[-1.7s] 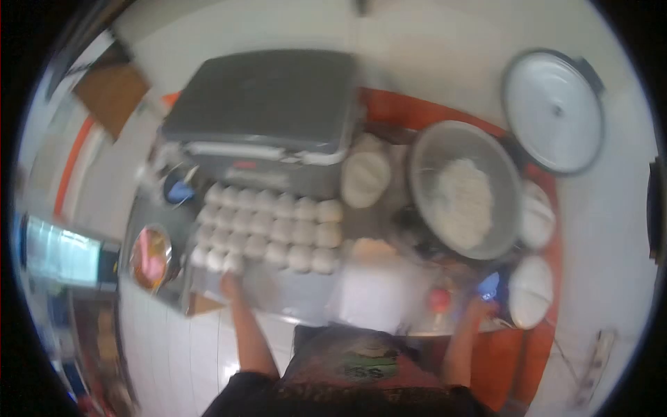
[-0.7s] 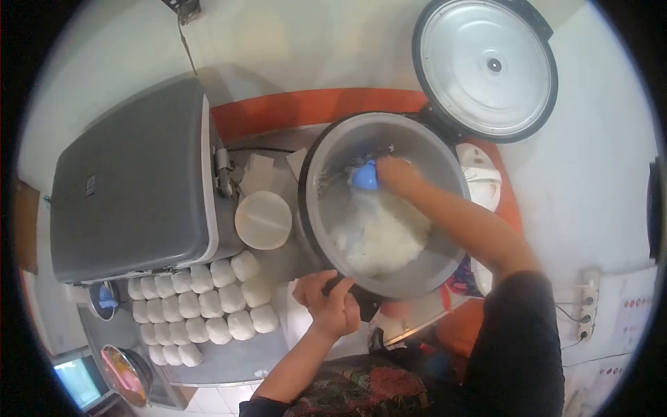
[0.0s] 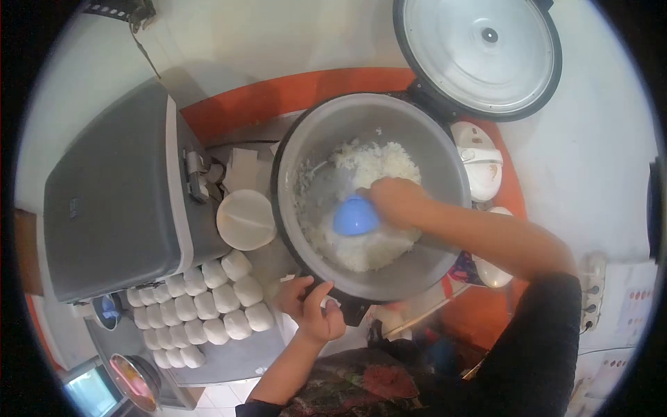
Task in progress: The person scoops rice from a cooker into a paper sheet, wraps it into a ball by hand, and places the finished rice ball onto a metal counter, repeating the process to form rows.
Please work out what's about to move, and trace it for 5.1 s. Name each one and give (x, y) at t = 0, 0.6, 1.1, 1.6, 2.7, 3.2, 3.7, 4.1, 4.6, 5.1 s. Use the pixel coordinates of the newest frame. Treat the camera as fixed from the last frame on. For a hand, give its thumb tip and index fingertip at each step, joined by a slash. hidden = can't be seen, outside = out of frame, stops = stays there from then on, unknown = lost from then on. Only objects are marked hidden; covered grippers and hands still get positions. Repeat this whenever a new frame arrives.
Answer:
blue plastic rice scoop: (355, 216) (343, 247) (345, 211) (344, 243) (408, 296) (324, 326) (333, 333) (409, 287) (411, 258) (412, 264)
left hand: (330, 304)/(327, 285) (332, 302)/(326, 285) (331, 303)/(324, 284) (333, 304)/(326, 284) (310, 330)/(302, 311) (310, 348)/(294, 309) (300, 316)/(302, 300) (318, 308)/(318, 292) (313, 307)/(314, 294) (318, 302)/(315, 296)
right hand: (382, 208)/(370, 198) (364, 252)/(367, 249) (377, 205)/(361, 186) (367, 254)/(369, 252) (418, 329)/(403, 313) (349, 340)/(333, 329) (356, 344)/(345, 331) (414, 304)/(424, 286) (416, 272)/(426, 260) (343, 298)/(338, 290)

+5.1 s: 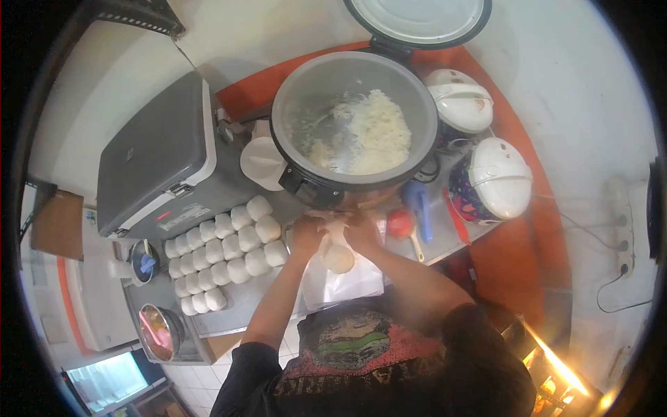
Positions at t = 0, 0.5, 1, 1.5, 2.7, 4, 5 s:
rice ball with white paper wrapper: (339, 257) (337, 259) (333, 264) (334, 266) (338, 262) (336, 259) (316, 255)
left hand: (325, 232)/(322, 226) (323, 246)/(321, 244) (311, 266)/(312, 259) (325, 293)/(316, 290) (328, 268)/(323, 262) (316, 268)/(318, 262) (312, 272)/(313, 264)
right hand: (348, 227)/(343, 220) (354, 235)/(353, 233) (355, 280)/(337, 260) (355, 286)/(343, 270) (352, 259)/(353, 257) (358, 260)/(352, 254) (308, 264)/(319, 246)

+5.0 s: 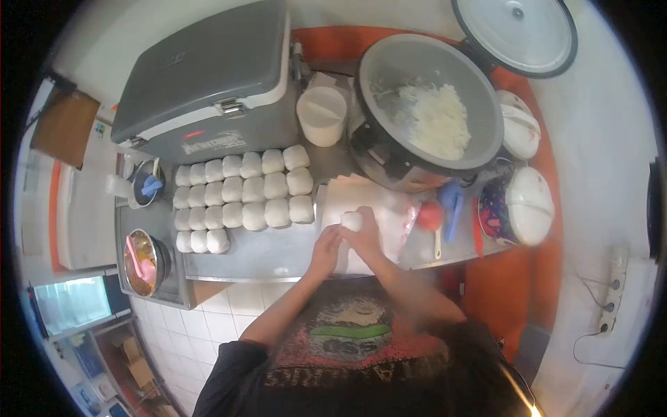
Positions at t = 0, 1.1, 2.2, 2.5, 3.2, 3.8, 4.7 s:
blue plastic rice scoop: (451, 198) (458, 200) (383, 95) (396, 110) (416, 133) (461, 142) (366, 229)
rice ball with white paper wrapper: (351, 221) (236, 238) stops
left hand: (341, 238)/(344, 230) (232, 242)/(236, 243) (400, 144)/(389, 116) (400, 143)/(387, 115) (398, 141)/(386, 113) (337, 227)/(338, 204) (334, 224)/(336, 200)
right hand: (340, 228)/(356, 213) (446, 210)/(453, 205) (398, 105)/(395, 102) (402, 116)/(399, 117) (434, 146)/(438, 149) (466, 170)/(457, 162) (381, 248)/(378, 224)

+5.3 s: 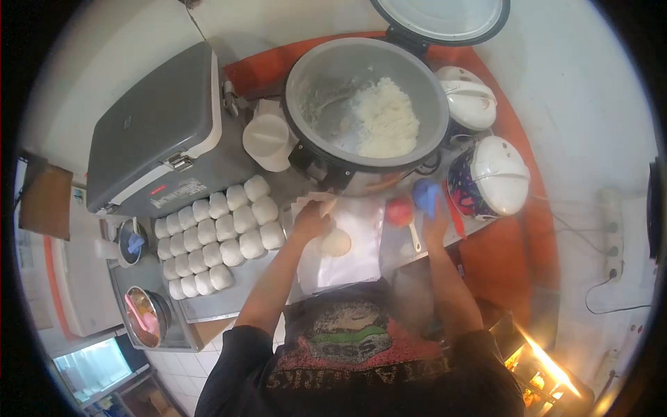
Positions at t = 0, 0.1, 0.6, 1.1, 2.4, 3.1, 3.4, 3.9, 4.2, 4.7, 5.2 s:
rice ball with white paper wrapper: (336, 243) (336, 242) (330, 240) (328, 244) (337, 244) (334, 246) (334, 244) (336, 241) (329, 248) (290, 263) (238, 280)
left hand: (325, 216)/(323, 204) (324, 213)/(321, 207) (322, 258)/(325, 253) (294, 236)/(299, 232) (323, 248)/(320, 244) (316, 255)/(316, 246) (314, 256)/(319, 247) (320, 256)/(316, 250) (314, 259)/(317, 250) (284, 269)/(285, 258) (238, 278)/(239, 279)
right hand: (429, 213)/(438, 192) (426, 207)/(434, 188) (341, 249)/(330, 231) (354, 259)/(335, 241) (354, 240)/(352, 237) (356, 248)/(350, 240) (361, 248)/(354, 239) (346, 239)/(352, 232) (322, 247)/(333, 231) (279, 264)/(288, 240) (350, 217)/(352, 208)

